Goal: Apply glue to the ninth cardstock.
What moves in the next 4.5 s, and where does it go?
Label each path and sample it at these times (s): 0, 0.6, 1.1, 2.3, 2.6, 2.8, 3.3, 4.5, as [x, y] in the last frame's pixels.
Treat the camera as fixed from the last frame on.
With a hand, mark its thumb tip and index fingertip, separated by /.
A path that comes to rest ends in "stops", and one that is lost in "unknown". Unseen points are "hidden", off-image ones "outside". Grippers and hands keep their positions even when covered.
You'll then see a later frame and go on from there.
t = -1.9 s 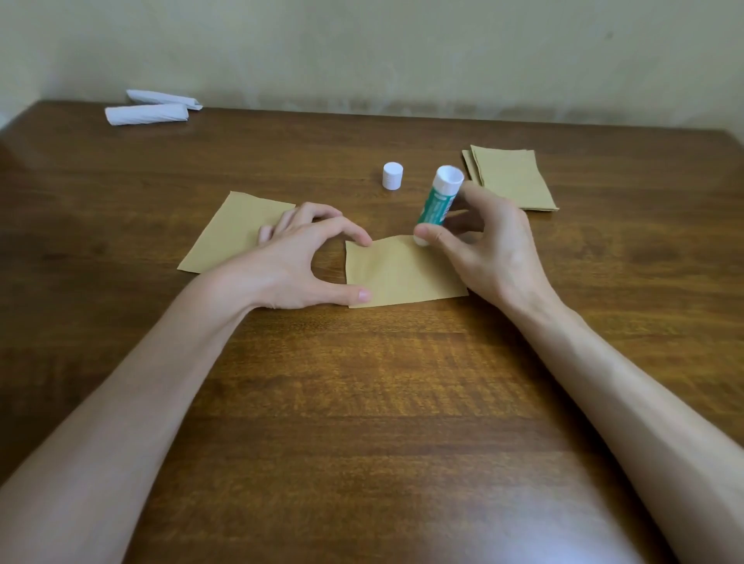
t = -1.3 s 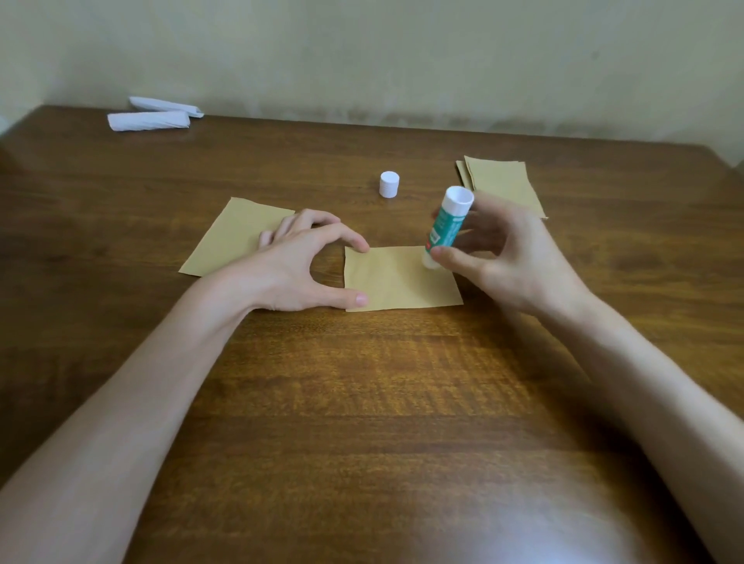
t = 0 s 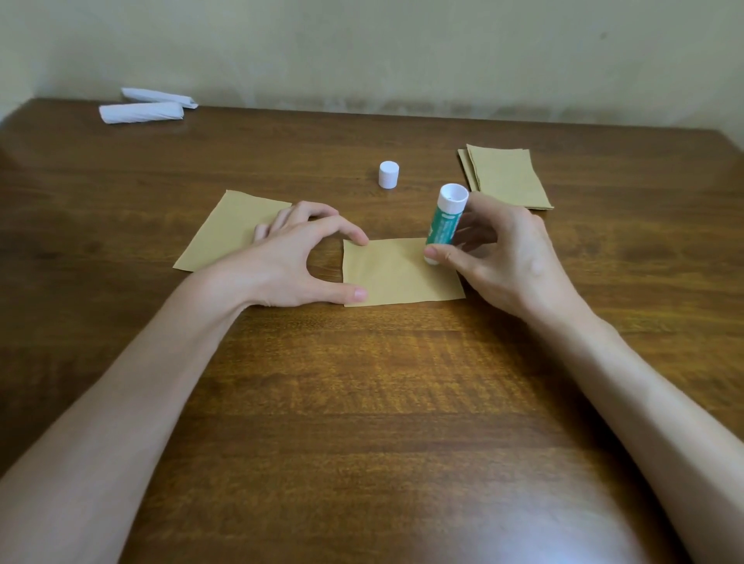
green and white glue stick: [444, 223] [443, 215] [442, 212] [489, 187] [465, 220] [453, 227] [460, 225] [455, 214]
right hand: [428, 248]/[442, 224] [427, 240]/[442, 214] [424, 239]/[437, 213] [462, 197]/[473, 176] [449, 229]/[449, 219] [440, 245]/[452, 222] [443, 240]/[460, 217] [441, 233]/[450, 206]

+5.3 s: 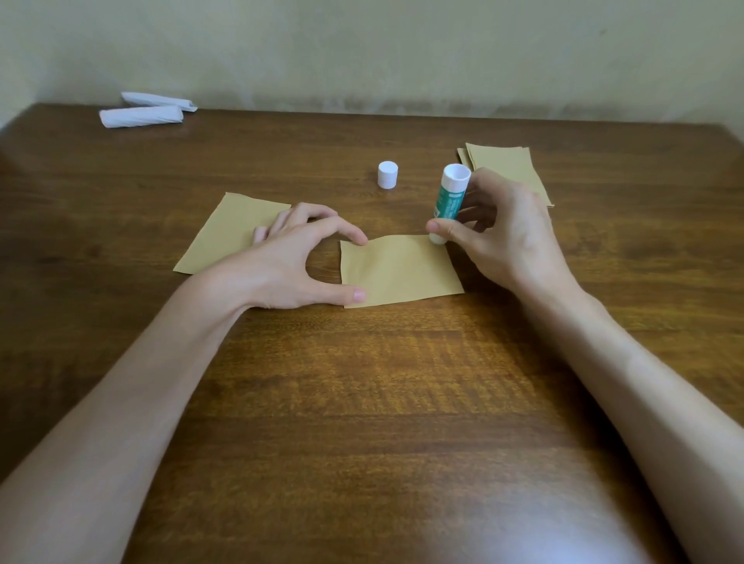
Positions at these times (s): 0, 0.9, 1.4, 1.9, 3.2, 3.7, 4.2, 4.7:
green and white glue stick: [448, 203] [382, 233] [368, 233] [369, 222] [386, 224] [376, 236] [375, 236] [392, 212]
tan cardstock piece: [399, 269] [414, 282] [412, 281] [412, 280] [419, 269] stops
left hand: [365, 297]/[370, 243] [372, 294]/[364, 220] [369, 294]/[357, 216] [369, 294]/[357, 208] [387, 285]/[374, 242] [387, 292]/[370, 233] [387, 293]/[369, 232] [387, 296]/[375, 246]
right hand: [426, 222]/[448, 193] [372, 254]/[371, 233] [364, 258]/[361, 235] [361, 244]/[365, 224] [372, 244]/[380, 210] [362, 253]/[372, 228] [372, 248]/[368, 225] [380, 210]/[392, 194]

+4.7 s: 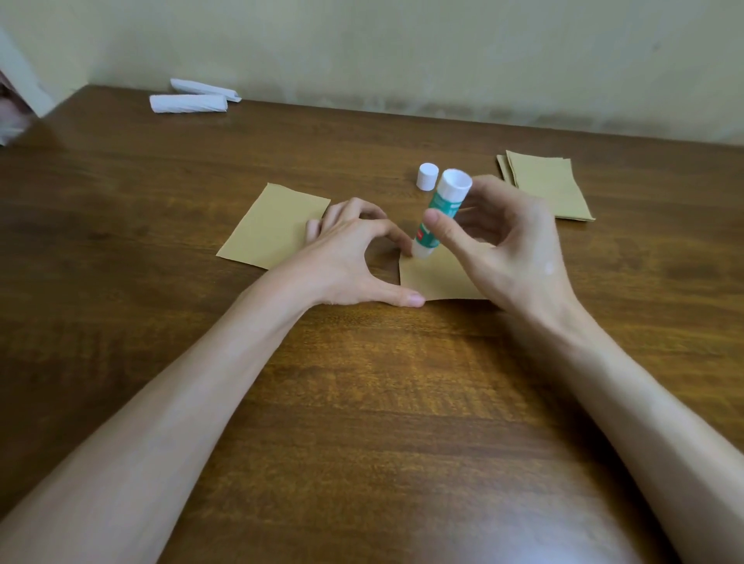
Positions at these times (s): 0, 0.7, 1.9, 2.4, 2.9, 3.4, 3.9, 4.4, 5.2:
green and white glue stick: [439, 214] [420, 233] [415, 246] [412, 258] [414, 261] [418, 257] [421, 245] [416, 253] [423, 263]
left hand: [426, 298]/[415, 247] [401, 248]/[410, 240] [409, 249]/[399, 219] [405, 250]/[401, 221] [405, 249]/[402, 220] stops
right hand: [430, 211]/[441, 196] [406, 243]/[417, 224] [412, 259]/[409, 242] [409, 271]/[408, 248] [398, 280]/[426, 257] [406, 271]/[420, 250] [412, 256]/[418, 236] [412, 264]/[408, 250] [417, 279]/[417, 258]

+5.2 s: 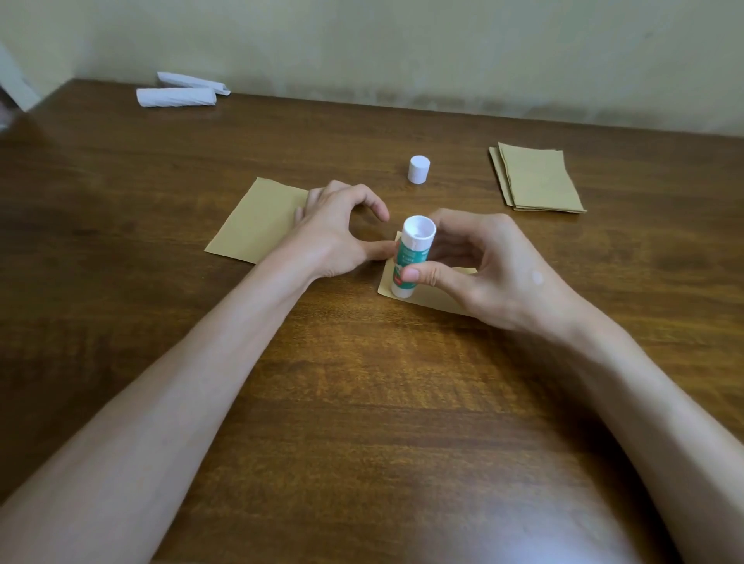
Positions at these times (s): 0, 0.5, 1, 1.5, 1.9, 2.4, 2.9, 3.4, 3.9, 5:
green and white glue stick: [412, 256] [454, 215] [423, 225] [423, 233] [426, 242] [426, 249] [451, 220] [441, 229] [439, 235] [441, 242]
tan cardstock piece: [442, 276] [440, 255] [441, 255] [443, 261] stops
left hand: [401, 242]/[389, 214] [398, 239]/[400, 227] [403, 249]/[399, 235] [407, 254]/[400, 235] [407, 256]/[400, 237] [405, 255]/[400, 235] [402, 256]/[399, 237] [402, 256]/[399, 236] [405, 255]/[400, 237] [412, 265]/[406, 245]
right hand: [405, 272]/[406, 251] [448, 224]/[447, 208] [406, 238]/[424, 219] [406, 249]/[421, 229] [421, 258]/[417, 240] [419, 269]/[417, 247] [444, 233]/[442, 216] [426, 248]/[435, 230] [420, 258]/[438, 235] [435, 261]/[421, 239]

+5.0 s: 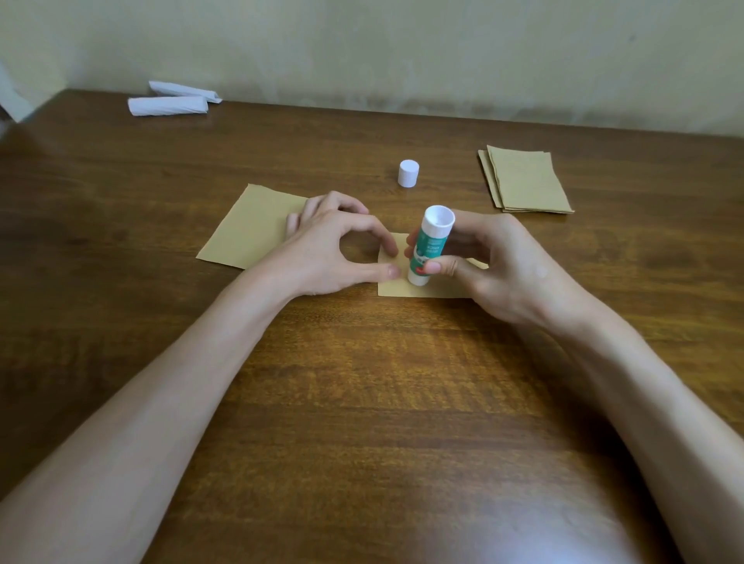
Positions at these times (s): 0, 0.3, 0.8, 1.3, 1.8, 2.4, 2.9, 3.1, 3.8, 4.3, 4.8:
green and white glue stick: [429, 245] [426, 250] [435, 263] [417, 258] [450, 223] [425, 231] [426, 234] [433, 234] [433, 237] [432, 240] [433, 248]
left hand: [402, 268]/[396, 249] [404, 268]/[396, 249] [404, 270]/[397, 251] [409, 269]/[399, 252] [398, 271]/[393, 252] [396, 272]/[405, 248] [397, 272]/[408, 252] stops
right hand: [424, 264]/[410, 243] [415, 277]/[422, 250] [434, 286]/[419, 264] [407, 287]/[413, 260] [435, 242]/[435, 224] [410, 250]/[420, 228] [413, 253]/[416, 231] [423, 252]/[423, 238] [421, 260]/[425, 241] [419, 265]/[425, 246] [437, 267]/[421, 249]

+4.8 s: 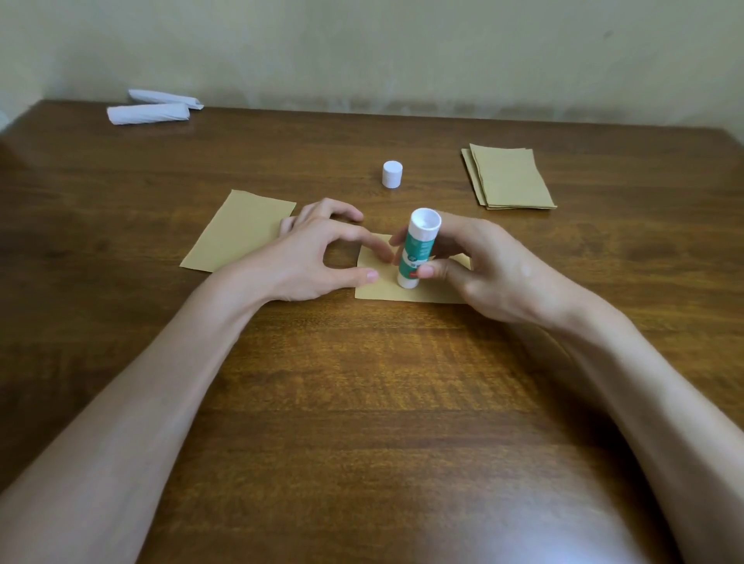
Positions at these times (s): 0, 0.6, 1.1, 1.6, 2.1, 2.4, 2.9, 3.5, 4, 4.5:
green and white glue stick: [417, 248] [417, 253] [414, 261] [463, 203] [480, 197] [486, 196] [495, 191] [417, 242] [420, 241] [431, 240]
left hand: [382, 274]/[396, 254] [381, 275]/[396, 254] [382, 275]/[397, 256] [374, 276]/[389, 256] [391, 288]/[389, 277] [415, 273]/[387, 283] [410, 296]/[424, 222] [412, 299]/[402, 237] stops
right hand: [422, 267]/[405, 249] [408, 282]/[419, 249] [410, 290]/[412, 264] [451, 228]/[453, 198] [466, 216]/[476, 186] [469, 210]/[482, 178] [475, 199]/[493, 170] [410, 265]/[416, 236] [417, 263]/[417, 246] [422, 263]/[429, 243]

